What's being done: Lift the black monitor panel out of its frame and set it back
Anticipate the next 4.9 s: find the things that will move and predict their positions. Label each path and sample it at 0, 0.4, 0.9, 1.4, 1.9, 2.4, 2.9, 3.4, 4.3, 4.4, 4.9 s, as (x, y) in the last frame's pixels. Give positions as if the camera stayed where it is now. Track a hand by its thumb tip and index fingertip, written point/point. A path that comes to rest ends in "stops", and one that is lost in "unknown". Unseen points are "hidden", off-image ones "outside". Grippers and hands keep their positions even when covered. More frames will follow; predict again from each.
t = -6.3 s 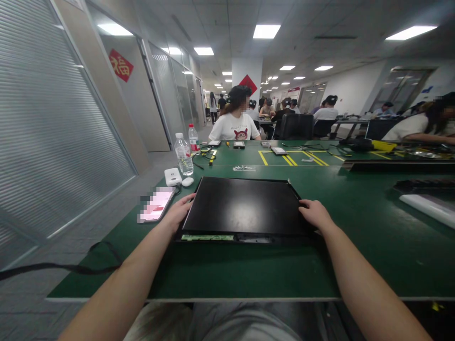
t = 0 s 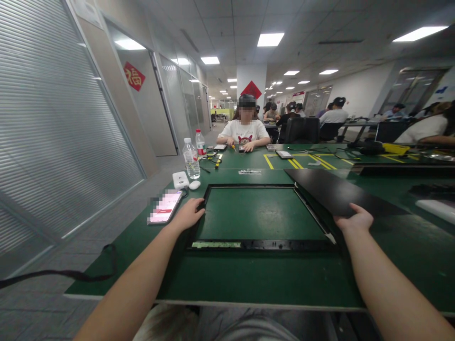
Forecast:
black monitor panel: hidden (333, 187) (298, 181) (265, 197) (258, 202) (256, 204) (253, 205) (249, 203) (253, 207) stops
left hand: (204, 209)/(205, 201) (205, 209)/(206, 201) (206, 200)/(205, 195) (202, 194)/(210, 195) (207, 201)/(206, 201) (211, 205)/(208, 201) (210, 205)/(207, 199) (204, 200)/(202, 193) (213, 207)/(212, 200) stops

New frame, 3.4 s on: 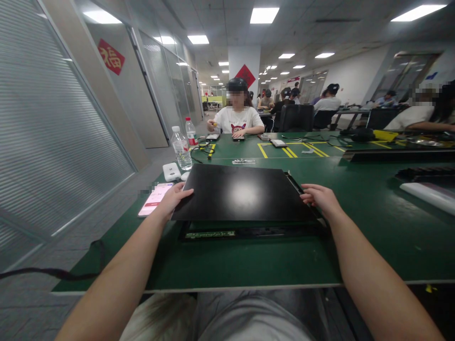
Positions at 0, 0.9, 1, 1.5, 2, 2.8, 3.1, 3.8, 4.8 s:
left hand: (195, 191)/(194, 185) (205, 197)/(204, 191) (205, 198)/(204, 192) (203, 200)/(202, 189) (205, 199)/(202, 188) (205, 199)/(200, 192) stops

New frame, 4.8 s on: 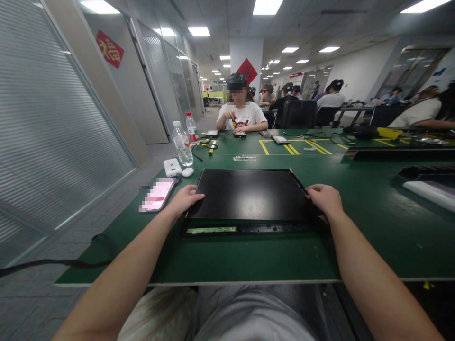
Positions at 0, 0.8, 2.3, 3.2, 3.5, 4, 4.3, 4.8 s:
left hand: (206, 197)/(200, 189) (206, 194)/(200, 188) (205, 199)/(201, 195) (208, 211)/(211, 198) (202, 226)/(213, 206) (198, 228)/(213, 205) (204, 213)/(209, 199) (192, 200)/(206, 193)

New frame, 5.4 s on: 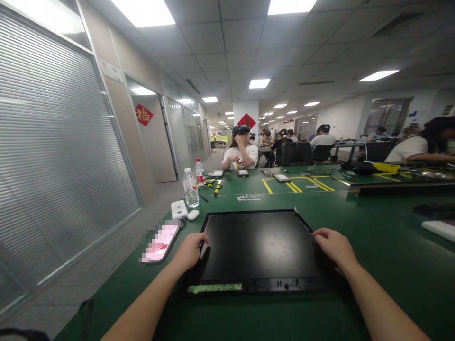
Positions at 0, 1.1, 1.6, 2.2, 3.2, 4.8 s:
black monitor panel: (255, 242) (255, 242) (255, 242) (254, 237) (254, 239) (253, 228)
left hand: (194, 248)/(208, 245) (197, 245)/(201, 238) (199, 243)/(206, 236) (202, 236)/(201, 226) (206, 232)/(207, 229) (206, 232)/(203, 221)
right hand: (318, 237)/(312, 238) (318, 237)/(312, 238) (318, 237)/(314, 237) (319, 237)/(314, 237) (319, 238)/(315, 237) (317, 227)/(315, 224)

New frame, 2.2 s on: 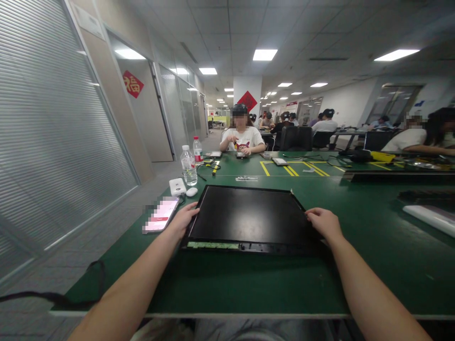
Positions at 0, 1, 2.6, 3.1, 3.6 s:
black monitor panel: (250, 212) (250, 214) (251, 204) (257, 205) (283, 194)
right hand: (310, 215)/(305, 216) (310, 216)/(306, 216) (309, 206)/(308, 204) (309, 202)/(301, 209) (328, 200)/(326, 198)

